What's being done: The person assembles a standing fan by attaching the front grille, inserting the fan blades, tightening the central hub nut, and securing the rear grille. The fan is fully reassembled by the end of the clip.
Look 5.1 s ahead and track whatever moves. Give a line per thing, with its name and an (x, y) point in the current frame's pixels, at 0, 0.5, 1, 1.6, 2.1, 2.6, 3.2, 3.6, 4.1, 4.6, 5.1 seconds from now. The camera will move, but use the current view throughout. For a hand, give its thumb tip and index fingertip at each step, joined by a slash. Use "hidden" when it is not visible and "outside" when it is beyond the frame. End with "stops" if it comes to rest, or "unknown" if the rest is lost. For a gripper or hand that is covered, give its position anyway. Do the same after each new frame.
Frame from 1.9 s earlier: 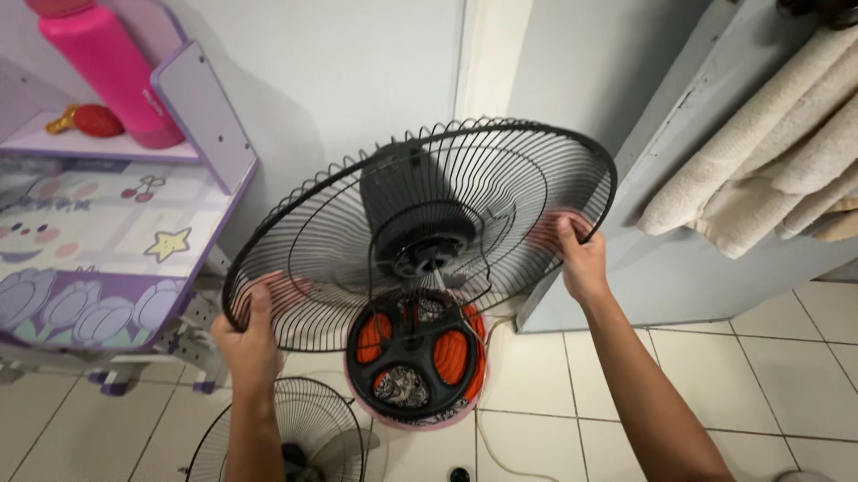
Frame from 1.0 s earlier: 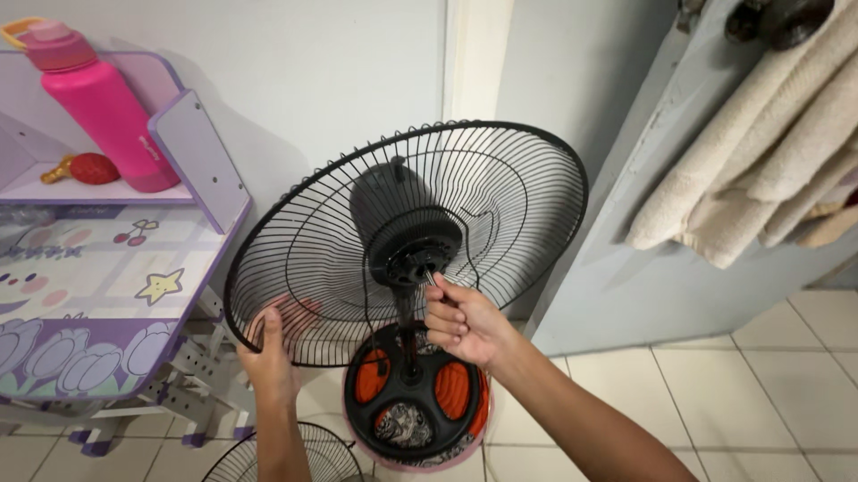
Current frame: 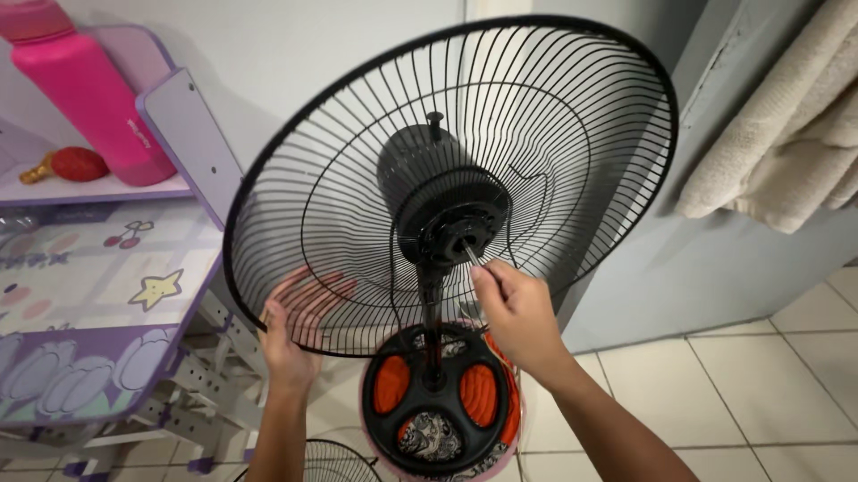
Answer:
black wire rear fan grille: (448, 195) (437, 190) (441, 194) (448, 209) (442, 217) (441, 214) (439, 216) (441, 214) (443, 215) (444, 187) (446, 195)
left hand: (270, 300)/(300, 273) (259, 309)/(297, 279) (251, 301)/(288, 270) (265, 176)/(300, 180) (394, 94)/(386, 97) (447, 59)/(420, 65) (319, 143)/(319, 140) (374, 104)/(364, 93) (497, 98)/(430, 65) (350, 344)/(329, 324) (277, 287)/(279, 253)
right hand: (477, 269)/(480, 294) (466, 274)/(478, 287) (463, 279)/(476, 293) (461, 282)/(478, 296) (462, 284)/(477, 294) (466, 278)/(481, 294) (473, 273)/(480, 290) stops

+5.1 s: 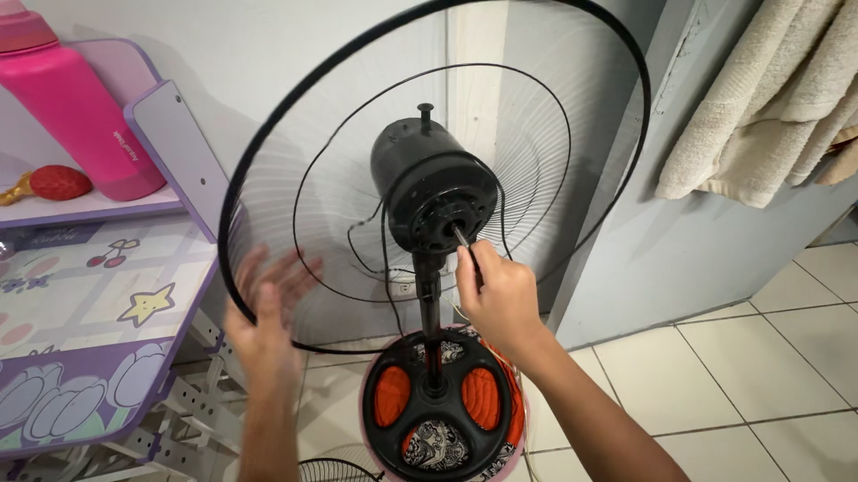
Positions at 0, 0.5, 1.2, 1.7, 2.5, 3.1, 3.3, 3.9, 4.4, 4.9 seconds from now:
black wire rear fan grille: (433, 182) (436, 182) (427, 186) (423, 187) (430, 188) (425, 182) (426, 181) (426, 182) (425, 189) (428, 199)
black plastic hub nut: (453, 225) (453, 225) (453, 225) (453, 225) (455, 222) (457, 217) (456, 218) (455, 219) (462, 220) (470, 219)
left hand: (264, 282)/(265, 249) (293, 330)/(215, 266) (272, 327)/(283, 294) (277, 338)/(294, 306) (269, 330)/(291, 299) (270, 325)/(288, 295) (254, 302)/(273, 276) (250, 295)/(268, 268) (284, 348)/(300, 320) (348, 375)/(328, 353)
right hand: (459, 254)/(469, 267) (462, 251)/(472, 264) (462, 251)/(471, 267) (457, 251)/(469, 268) (447, 247)/(459, 206) (451, 236)/(458, 204) (451, 236)/(458, 202) (449, 236)/(459, 203) (456, 234)/(466, 203) (464, 231)/(476, 202)

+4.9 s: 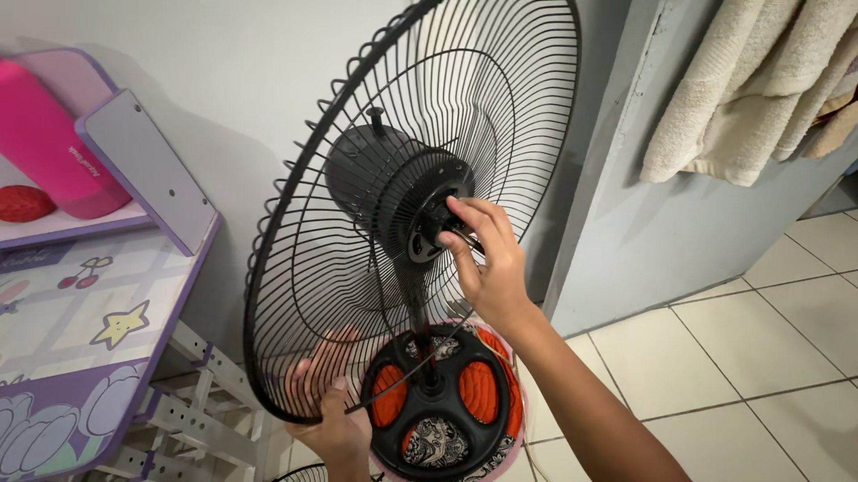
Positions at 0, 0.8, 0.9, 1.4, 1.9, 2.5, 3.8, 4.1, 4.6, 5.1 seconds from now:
black wire rear fan grille: (409, 198) (408, 181) (406, 180) (404, 183) (401, 182) (398, 182) (382, 180) (393, 176) stops
left hand: (337, 386)/(314, 364) (247, 209)/(241, 175) (256, 151)/(257, 114) (327, 43)/(310, 33) (210, 186)/(235, 176) (210, 272)/(232, 244) (273, 337)/(283, 308) (274, 334)/(276, 299) (262, 327)/(265, 286) (251, 325)/(266, 291)
right hand: (443, 232)/(452, 200) (449, 239)/(443, 197) (440, 243)/(441, 198) (442, 236)/(440, 198) (434, 235)/(437, 197) (416, 266)/(469, 209) (612, 115)/(564, 136) (609, 52)/(569, 85) outside/(554, 44) unknown

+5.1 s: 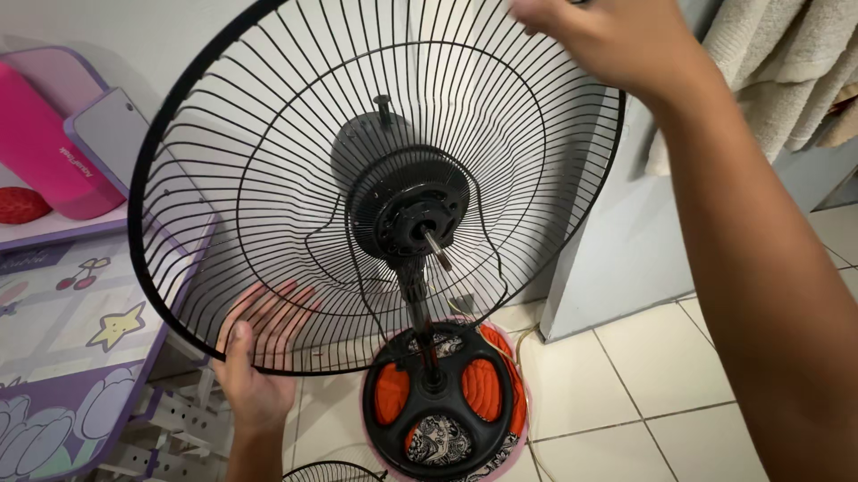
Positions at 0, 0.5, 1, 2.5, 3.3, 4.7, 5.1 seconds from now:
left hand: (245, 324)/(261, 290) (239, 319)/(257, 286) (199, 295)/(228, 266) (176, 168)/(215, 171) (178, 158)/(219, 165) (189, 153)/(230, 159) (185, 153)/(227, 159)

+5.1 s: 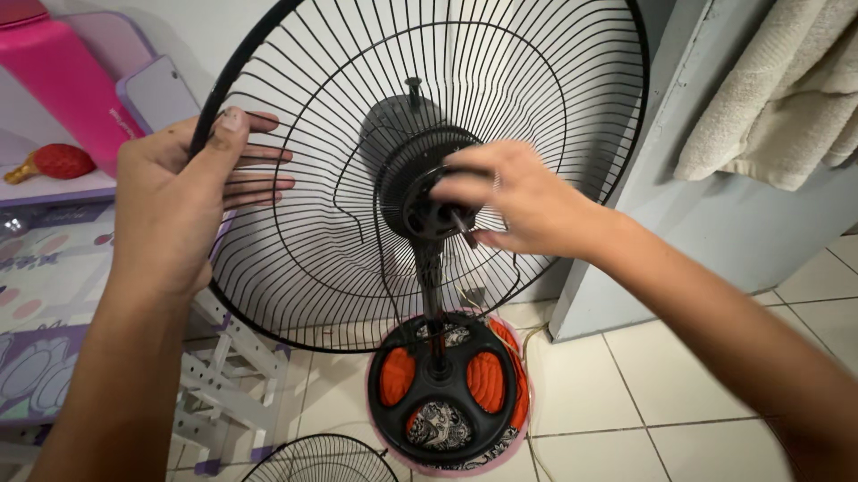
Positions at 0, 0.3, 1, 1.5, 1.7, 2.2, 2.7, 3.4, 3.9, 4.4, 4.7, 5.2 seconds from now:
black wire rear fan grille: (424, 161) (428, 168) (422, 158) (431, 156) (432, 154) (428, 155) (433, 151) (421, 149) (421, 147) (409, 150) (409, 149) (403, 145)
black plastic hub nut: (446, 205) (447, 204) (445, 198) (447, 194) (446, 195) (446, 196) (449, 196) (445, 187) (445, 187) (436, 186) (436, 186) (432, 178)
left hand: (236, 111)/(272, 121) (232, 114)/(269, 126) (220, 196)/(260, 191) (238, 220)/(269, 207) (249, 226)/(283, 215) (247, 217)/(278, 211) (242, 207)/(272, 201) (228, 193)/(252, 201) (228, 204)/(258, 209) (221, 210)/(248, 214) (221, 203)/(248, 210) (217, 197)/(246, 205)
right hand: (475, 240)/(447, 193) (448, 242)/(463, 170) (427, 226)/(467, 178) (426, 229)/(472, 178) (429, 226)/(469, 176) (434, 225)/(468, 175) (448, 235)/(496, 175) (629, 123)/(591, 142) (473, 233)/(521, 185) (415, 206)/(446, 160) (415, 204)/(444, 159) (406, 190)/(454, 184)

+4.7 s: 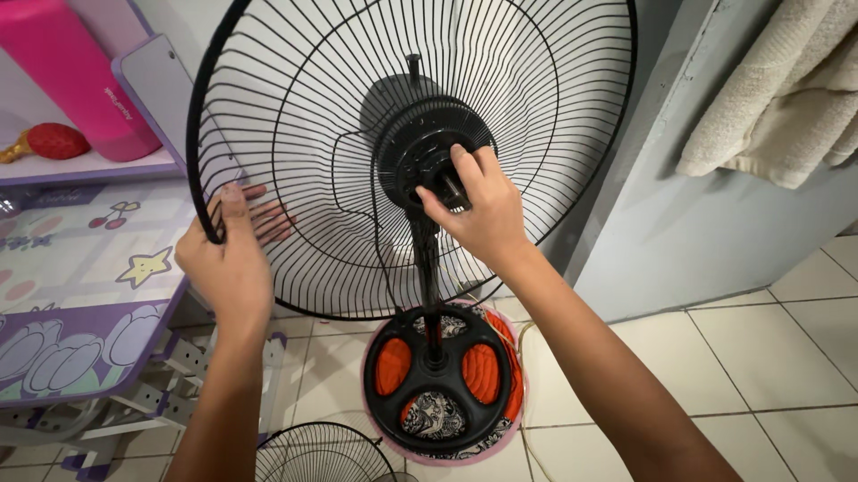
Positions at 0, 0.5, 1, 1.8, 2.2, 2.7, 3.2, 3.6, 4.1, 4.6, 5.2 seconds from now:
black wire rear fan grille: (418, 134) (412, 130) (418, 133) (409, 134) (411, 133) (409, 131) (414, 131) (405, 131) (397, 128) (412, 131) (413, 129)
black plastic hub nut: (444, 173) (440, 165) (442, 169) (438, 171) (441, 166) (438, 165) (442, 168) (432, 159) (429, 152) (441, 168) (440, 165)
left hand: (229, 184)/(254, 192) (224, 177)/(253, 187) (231, 178)/(255, 187) (224, 180)/(248, 185) (231, 192)/(255, 196) (229, 197)/(250, 200) (229, 197)/(250, 202) (228, 197)/(248, 199) (226, 200)/(249, 201) stops
right hand: (422, 191)/(453, 145) (414, 176)/(461, 171) (425, 207)/(451, 144) (425, 205)/(437, 143) (413, 188)/(458, 143) (414, 185)/(463, 173) (418, 196)/(456, 137) (409, 172)/(445, 134) (409, 146)/(447, 156) (425, 192)/(440, 136) (417, 152)/(455, 172)

